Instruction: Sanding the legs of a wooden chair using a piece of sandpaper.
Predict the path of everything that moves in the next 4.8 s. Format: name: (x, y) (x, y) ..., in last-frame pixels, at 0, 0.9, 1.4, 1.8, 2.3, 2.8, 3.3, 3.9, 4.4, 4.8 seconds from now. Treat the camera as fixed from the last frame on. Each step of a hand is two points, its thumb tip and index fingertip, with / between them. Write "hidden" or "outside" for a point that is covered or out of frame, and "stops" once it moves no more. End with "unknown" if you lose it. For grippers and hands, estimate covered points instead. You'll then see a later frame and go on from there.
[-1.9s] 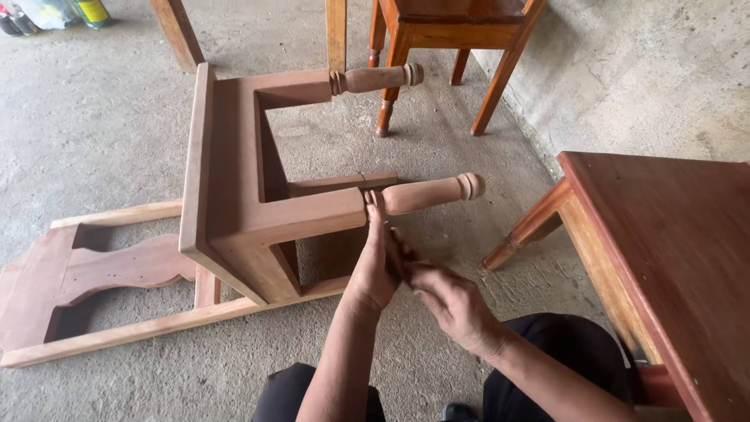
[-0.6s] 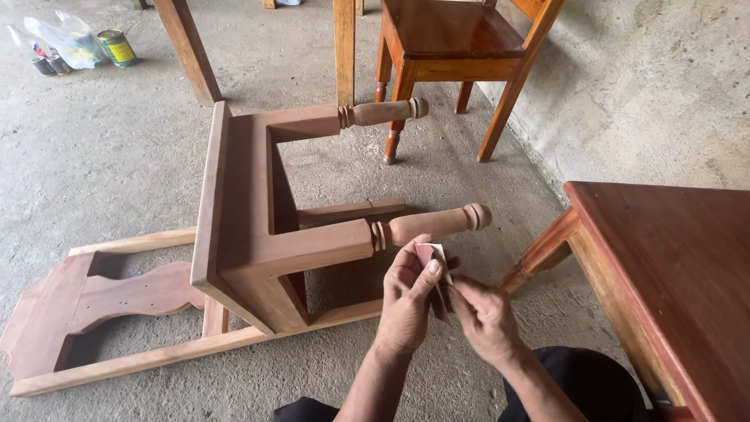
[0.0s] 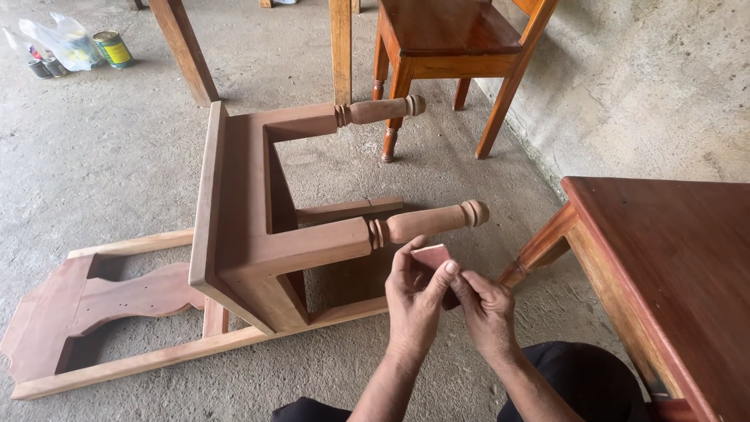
reddish piece of sandpaper: (432, 263) (509, 204) (479, 214) (476, 188) (478, 192) (497, 223) (475, 182) (476, 181) (491, 204) (475, 191)
left hand: (449, 264)/(430, 242) (380, 208)/(364, 188) (351, 202)/(340, 208) (350, 202)/(340, 215) stops
right hand: (452, 281)/(443, 282) (511, 208)/(513, 219) (470, 206)/(481, 214) (464, 187)/(480, 193) (468, 201)/(485, 207) (481, 224)/(486, 233) (471, 193)/(484, 203) (470, 189)/(480, 196) (478, 205)/(486, 209) (465, 191)/(480, 198)

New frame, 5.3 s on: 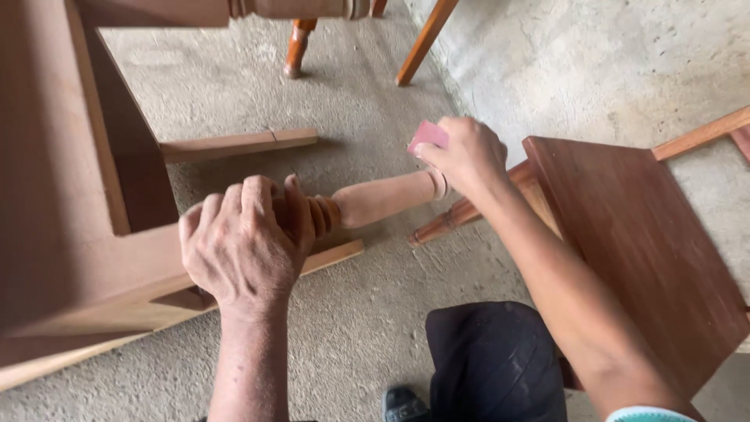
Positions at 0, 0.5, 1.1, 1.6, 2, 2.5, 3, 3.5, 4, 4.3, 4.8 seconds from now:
reddish piece of sandpaper: (429, 138) (435, 134) (448, 154) (428, 141) (431, 142) (446, 153) (423, 141) (435, 136) (411, 142) (414, 147) (471, 129)
right hand: (420, 153)/(450, 157) (422, 137)/(443, 140) (431, 160)/(454, 162) (416, 162)/(441, 162) (417, 152)/(436, 156) (429, 169)/(454, 176) (424, 148)/(439, 151) (428, 156)/(442, 156) (423, 155)/(439, 155) (425, 159)/(441, 157) (451, 148)/(469, 152)

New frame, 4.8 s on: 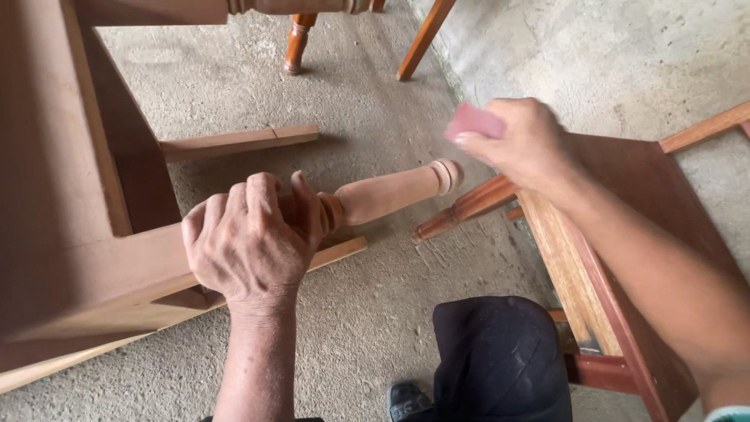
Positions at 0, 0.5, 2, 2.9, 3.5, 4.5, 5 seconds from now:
reddish piece of sandpaper: (475, 123) (427, 137) (452, 157) (469, 167) (477, 163) (447, 139) (445, 136)
left hand: (294, 174)/(273, 200) (289, 170)/(272, 199) (302, 177)/(272, 195) (326, 181)/(280, 208) (325, 179)/(285, 204) (324, 180)/(288, 207) (323, 179)/(286, 211)
right hand: (454, 143)/(472, 147) (421, 154)/(442, 158) (436, 159)/(458, 169) (464, 164)/(461, 160) (478, 162)/(470, 159) (442, 137)/(445, 141) (441, 139)/(436, 138)

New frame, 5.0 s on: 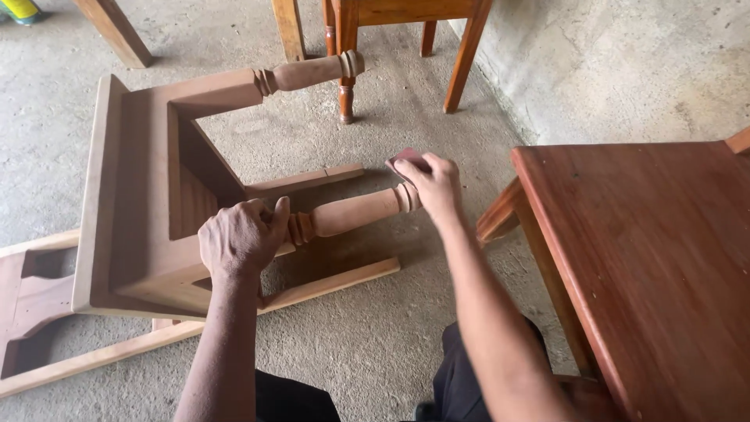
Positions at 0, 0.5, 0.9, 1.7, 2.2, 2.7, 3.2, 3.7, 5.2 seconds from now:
reddish piece of sandpaper: (409, 161) (430, 165) (429, 173) (441, 188) (433, 216) (437, 205) (436, 205) (432, 182) (437, 204)
right hand: (402, 163)/(405, 163) (419, 165)/(426, 164) (419, 169)/(420, 166) (433, 183)/(434, 185) (425, 214)/(429, 215) (429, 195)/(426, 195) (428, 203)/(427, 205) (426, 189)/(426, 186) (430, 196)/(427, 196)

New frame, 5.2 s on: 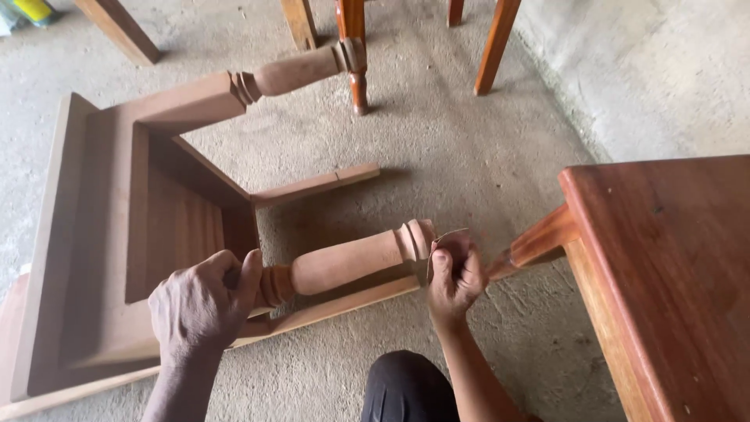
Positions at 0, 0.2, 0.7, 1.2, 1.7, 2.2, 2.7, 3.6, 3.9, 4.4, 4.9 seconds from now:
reddish piece of sandpaper: (452, 246) (452, 229) (440, 228) (437, 217) (442, 274) (443, 237) (439, 242) (436, 229) (439, 232) (439, 210) (429, 248)
left hand: (258, 250)/(234, 281) (258, 258)/(234, 288) (256, 250)/(234, 280) (259, 255)/(236, 288) (254, 255)/(232, 287) (253, 259)/(231, 292) (250, 257)/(230, 290) (250, 262)/(227, 296) (254, 259)/(233, 291) stops
right hand: (442, 237)/(440, 233) (439, 237)/(439, 236) (423, 232)/(443, 242) (419, 216)/(436, 233) (433, 275)/(443, 286) (428, 227)/(438, 229) (425, 250)/(433, 255) (423, 235)/(432, 239) (428, 227)/(441, 240) (433, 208)/(443, 209) (399, 243)/(411, 236)

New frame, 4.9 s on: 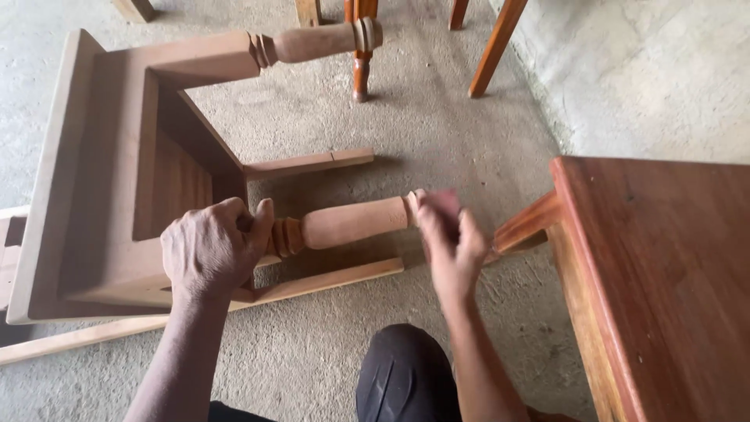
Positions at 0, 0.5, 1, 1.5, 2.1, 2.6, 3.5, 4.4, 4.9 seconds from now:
reddish piece of sandpaper: (442, 209) (426, 164) (434, 167) (452, 183) (432, 203) (428, 166) (380, 349) (382, 357) (489, 220)
left hand: (268, 204)/(245, 235) (269, 212)/(246, 238) (273, 202)/(247, 230) (272, 197)/(249, 225) (271, 196)/(250, 218) (272, 195)/(246, 224) (363, 342)/(361, 295) (347, 339)/(363, 342) (271, 254)/(246, 243)
right hand: (416, 201)/(424, 198) (414, 176)/(434, 193) (425, 168)/(433, 179) (439, 178)/(447, 172) (421, 204)/(432, 215) (414, 170)/(433, 187) (383, 336)/(374, 319) (409, 389)/(384, 364) (485, 235)/(484, 210)

